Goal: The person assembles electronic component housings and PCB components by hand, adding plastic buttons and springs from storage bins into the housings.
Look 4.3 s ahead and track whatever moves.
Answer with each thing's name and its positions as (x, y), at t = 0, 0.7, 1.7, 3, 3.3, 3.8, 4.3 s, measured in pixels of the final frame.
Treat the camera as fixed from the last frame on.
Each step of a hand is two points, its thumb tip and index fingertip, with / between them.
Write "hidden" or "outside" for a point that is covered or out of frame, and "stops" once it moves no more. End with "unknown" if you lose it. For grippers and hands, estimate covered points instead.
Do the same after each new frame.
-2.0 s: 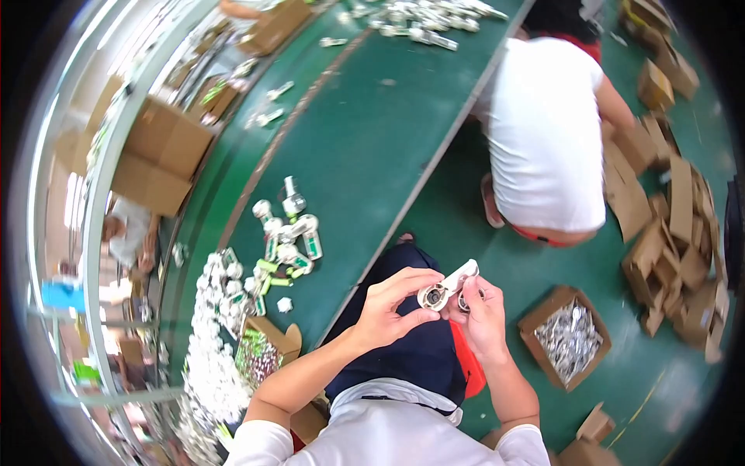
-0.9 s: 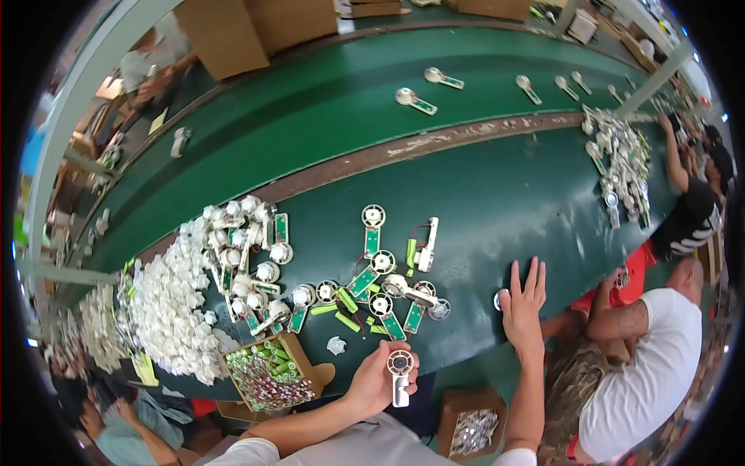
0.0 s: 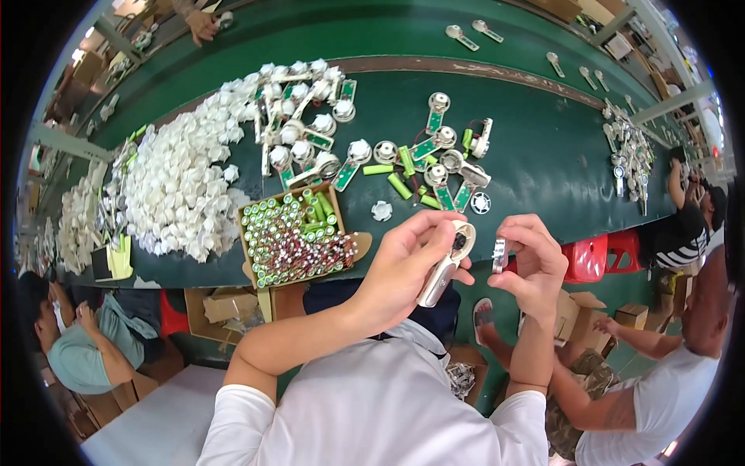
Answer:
silver fan housing: (448, 262) (439, 272) (466, 269) hidden hidden hidden hidden
round chrome grille cap: (499, 255) (464, 250) (482, 251) hidden hidden hidden hidden
round chrome grille cap: (481, 203) (481, 203) (481, 203) (481, 203) (481, 203) (483, 208) (495, 190)
left hand: (450, 222)/(467, 221) (442, 213)/(463, 230) (469, 280)/(471, 250) (402, 195)/(403, 179) (399, 202)/(406, 177) (370, 240)/(372, 213) (323, 234)/(311, 195)
right hand: (483, 281)/(499, 231) (464, 269)/(458, 234) (488, 240)/(479, 244) (481, 399)/(487, 402) (477, 307)/(482, 304) (479, 215)/(486, 205) (496, 193)/(494, 187)

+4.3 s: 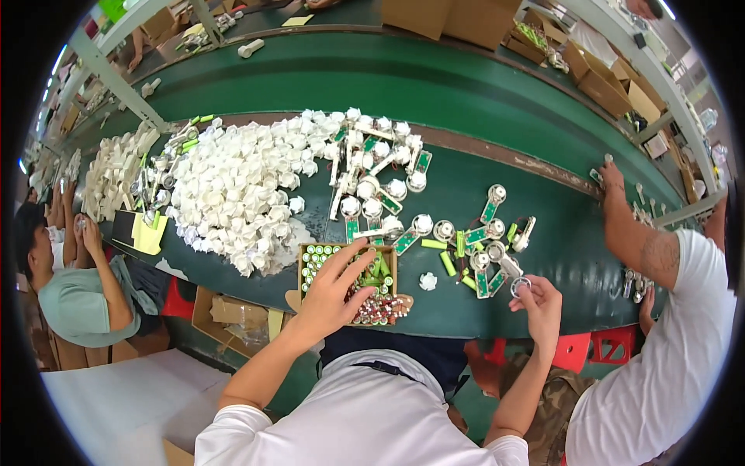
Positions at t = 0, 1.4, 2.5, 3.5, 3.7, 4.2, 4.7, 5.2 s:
white plastic fan blade: (428, 281) (428, 281) (428, 281) (425, 301) (430, 298) (445, 304) (498, 244) (483, 250)
fan housing with green PCB and battery: (443, 230) (443, 230) (443, 230) (443, 230) (442, 235) (464, 207) (485, 227) (473, 236)
fan housing with green PCB and white blade: (414, 232) (414, 232) (411, 234) hidden hidden hidden hidden (419, 207)
left hand: (372, 295)/(371, 260) (377, 305)/(376, 276) (409, 235)/(416, 216) (426, 224)/(441, 211) (417, 241)/(436, 228) (449, 205)/(445, 178) (475, 206)/(474, 209) (478, 250)/(474, 233)
right hand: (519, 287)/(518, 281) outside (501, 271)/(506, 263) (420, 305)/(424, 313) (423, 305)/(435, 299) (435, 317)/(440, 297) (476, 253)/(498, 238) (465, 258)/(490, 246)

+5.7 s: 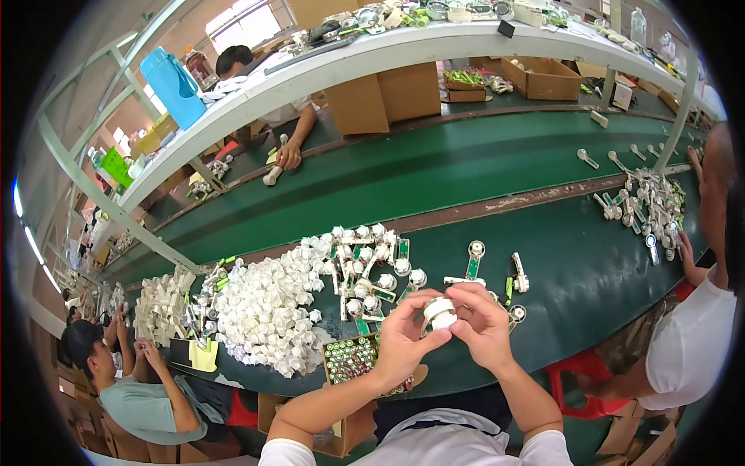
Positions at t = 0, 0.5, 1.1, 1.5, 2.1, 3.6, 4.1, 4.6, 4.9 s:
white plastic fan blade: (443, 320) (445, 290) hidden hidden hidden hidden hidden hidden hidden
fan housing with green PCB and battery: (436, 310) (430, 295) (370, 188) stops
fan housing with green PCB and battery: (466, 281) (469, 281) (473, 281) (340, 265) (248, 337) (372, 318) (406, 251) (385, 188) (385, 188)
white plastic fan blade: hidden hidden hidden hidden hidden (399, 328) (431, 230) hidden hidden
left hand: (448, 330)/(438, 300) (435, 303)/(429, 288) (463, 283)/(462, 277) (328, 263)/(345, 243) (262, 340)/(255, 328) (396, 333)/(386, 305) (373, 312)/(368, 296) (306, 350)/(300, 343) (303, 348)/(299, 341)
right hand: (447, 323)/(450, 290) (454, 281)/(448, 275) (488, 246)/(496, 226) (439, 317)/(437, 309) (324, 315)/(317, 311) (401, 340)/(401, 305) (429, 235)/(427, 228) (327, 323)/(316, 312) (315, 331)/(306, 319)

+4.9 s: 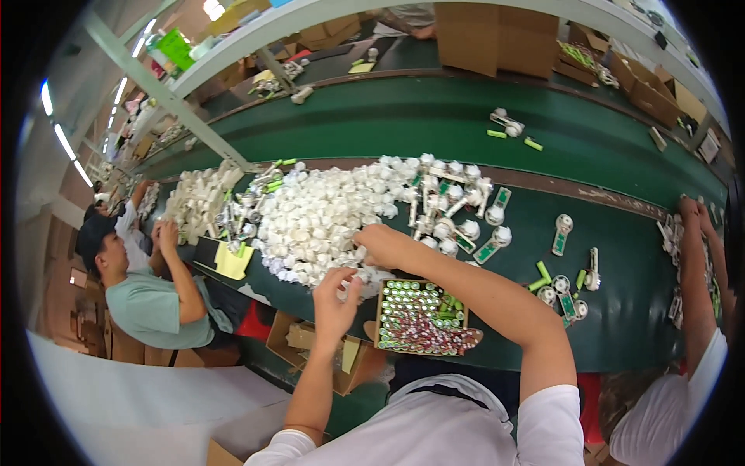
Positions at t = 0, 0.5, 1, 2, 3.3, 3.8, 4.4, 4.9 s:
fan housing with green PCB and battery: (556, 308) (556, 308) (556, 308) (570, 313) (555, 343) (557, 331) (540, 310) (532, 308)
white plastic fan blade: (360, 250) (367, 236) (504, 334) (505, 343) (556, 333) (569, 344) (535, 320) (532, 317)
left hand: (358, 278)/(355, 269) (367, 257)/(356, 234) (540, 280)/(548, 268) (536, 301)/(550, 287) (499, 377)/(523, 358) (541, 341)/(535, 321) (525, 300)/(538, 293) (536, 332)/(535, 298)
right hand: (370, 261)/(364, 245) (369, 244)/(378, 244) (503, 338)/(508, 331) (503, 353)/(510, 341) (547, 336)/(561, 335) (558, 350)/(577, 342) (525, 330)/(547, 316) (523, 328)/(540, 311)

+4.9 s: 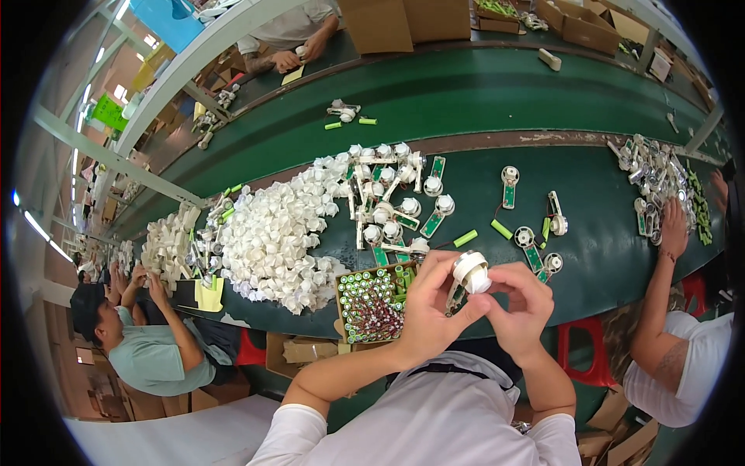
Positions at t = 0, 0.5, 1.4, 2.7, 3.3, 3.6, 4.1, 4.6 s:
fan housing with green PCB and battery: (466, 273) (456, 283) (449, 79) stops
fan housing with green PCB and battery: (510, 185) (510, 185) (510, 185) (508, 187) (511, 193) (511, 210) (485, 226) (460, 265)
white plastic fan blade: hidden hidden (371, 233) (476, 295) (534, 234) (524, 226) (496, 234) (482, 270)
left hand: (486, 296)/(477, 260) (471, 304)/(465, 269) (308, 284)/(303, 276) (508, 185)/(501, 171) (516, 196)/(512, 164) (503, 224)/(505, 191) (501, 248)/(494, 219) (485, 282)/(477, 246)
right hand: (475, 294)/(486, 273) (475, 299)/(475, 254) (373, 229)/(367, 220) (475, 304)/(486, 290) (525, 247)/(539, 229) (515, 237)/(532, 217) (495, 252)/(504, 235) (482, 282)/(484, 235)

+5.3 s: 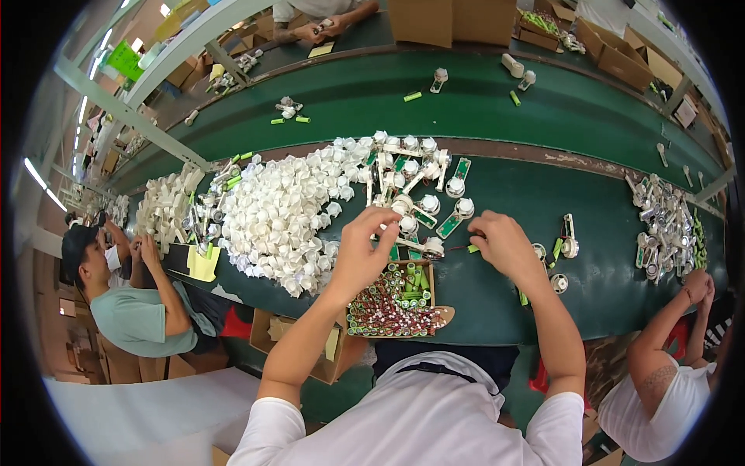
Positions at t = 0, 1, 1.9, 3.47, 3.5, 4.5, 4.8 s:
fan housing with green PCB and white blade: (425, 247) (408, 204) (465, 258) (454, 261) (456, 260) (466, 275) (470, 279)
left hand: (395, 224)/(398, 215) (395, 209)/(422, 207) (447, 267)/(471, 251) (423, 253)/(458, 266) (426, 251)/(462, 267) (437, 270)/(472, 259) (433, 270)/(477, 267)
right hand: (474, 239)/(473, 230) (470, 276)/(467, 270) (465, 304)/(465, 301) (463, 310)/(464, 303) (465, 309)/(466, 302) (459, 326)/(457, 315) (463, 330)/(456, 315)

